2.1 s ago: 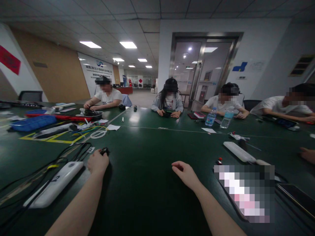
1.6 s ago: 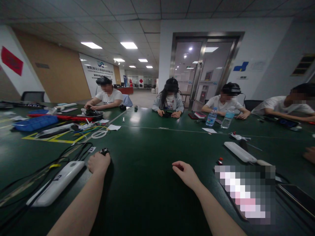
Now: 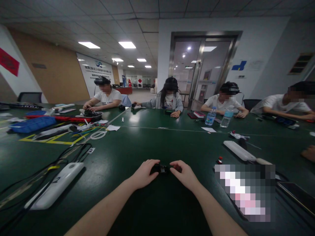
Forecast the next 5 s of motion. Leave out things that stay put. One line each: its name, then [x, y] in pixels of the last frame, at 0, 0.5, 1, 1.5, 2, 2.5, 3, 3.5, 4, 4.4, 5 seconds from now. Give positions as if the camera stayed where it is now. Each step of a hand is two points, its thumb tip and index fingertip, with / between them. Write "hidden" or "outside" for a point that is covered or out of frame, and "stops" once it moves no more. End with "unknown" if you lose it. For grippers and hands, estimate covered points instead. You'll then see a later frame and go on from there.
small black device: [161, 169] [159, 168] [160, 169] [160, 170] [160, 169] [159, 170] [159, 169] [158, 170] [158, 170] [158, 170] [156, 165]
tiny memory card: hidden hidden [181, 154] [181, 155] [180, 157] [181, 157] [171, 159] hidden hidden hidden hidden
right hand: [171, 169]/[169, 165] [164, 172]/[162, 169] [181, 156]/[180, 154] [181, 156]/[179, 155] [181, 157]/[179, 156] [182, 156]/[181, 156] [172, 163]/[171, 157] [163, 175]/[160, 171] [163, 175]/[158, 172] [163, 176]/[158, 172] [170, 169]/[168, 164]

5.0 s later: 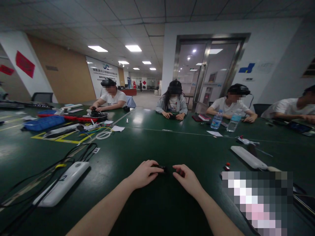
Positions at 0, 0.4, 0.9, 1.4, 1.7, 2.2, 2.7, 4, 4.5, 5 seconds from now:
small black device: [160, 168] [120, 152] [113, 152] [114, 152] [113, 151] [113, 152] [113, 152] [114, 152] [112, 152] [120, 153]
left hand: [156, 175]/[164, 172] [120, 153]/[121, 149] [112, 153]/[111, 150] [112, 154]/[112, 150] [112, 153]/[112, 150] [112, 153]/[110, 150] [113, 153]/[112, 150] [113, 152]/[111, 150] [112, 153]/[107, 151] unknown
right hand: [174, 174]/[172, 168] [180, 170]/[178, 166] [184, 170]/[181, 166] stops

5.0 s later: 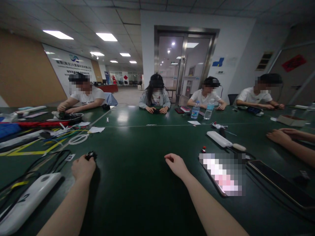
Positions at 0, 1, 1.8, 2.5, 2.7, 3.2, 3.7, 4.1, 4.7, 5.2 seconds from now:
small black device: [101, 155] [119, 154] [149, 167] stops
tiny memory card: hidden hidden hidden [171, 150] [171, 149] [173, 150] [172, 150] [172, 150] [161, 154] hidden
right hand: [167, 161]/[164, 158] [167, 161]/[164, 158] [154, 172]/[151, 168] [170, 151]/[170, 150] [171, 150]/[171, 149] [172, 150]/[172, 149] [172, 149]/[173, 149] [172, 150]/[173, 149] [162, 158]/[162, 153] [154, 171]/[151, 165]

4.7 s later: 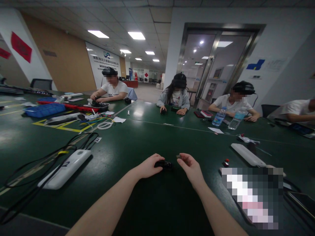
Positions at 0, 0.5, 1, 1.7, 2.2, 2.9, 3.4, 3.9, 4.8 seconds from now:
small black device: [164, 165] [164, 165] [165, 166] [165, 164] [166, 165] [132, 143] [110, 142] stops
left hand: [162, 169]/[166, 161] [162, 169]/[166, 162] [162, 170]/[168, 169] [162, 169]/[168, 169] [161, 169]/[168, 168] [130, 145]/[132, 142] [108, 144]/[108, 141] [108, 144]/[108, 140] [108, 143]/[104, 139]
right hand: [179, 160]/[178, 155] [169, 171]/[166, 165] [168, 172]/[164, 166] [169, 170]/[166, 165] [169, 170]/[165, 167] [182, 161]/[181, 157] stops

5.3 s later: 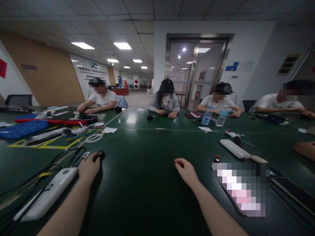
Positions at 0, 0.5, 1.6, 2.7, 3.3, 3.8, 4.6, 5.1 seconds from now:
right hand: [177, 165]/[174, 161] [177, 165]/[174, 161] [177, 165]/[174, 162] [177, 165]/[174, 162] [177, 165]/[174, 162] [177, 165]/[174, 162] [201, 155]/[199, 155] [252, 186]/[244, 191]

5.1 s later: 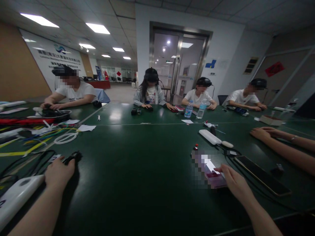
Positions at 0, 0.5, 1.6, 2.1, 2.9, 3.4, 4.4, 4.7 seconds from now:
small black device: [74, 157] hidden [144, 165] stops
tiny memory card: hidden hidden hidden [149, 158] [163, 148] stops
right hand: [222, 166]/[216, 171] [215, 159]/[209, 163] [148, 172]/[146, 167] [151, 159]/[151, 155] [163, 148]/[163, 147] stops

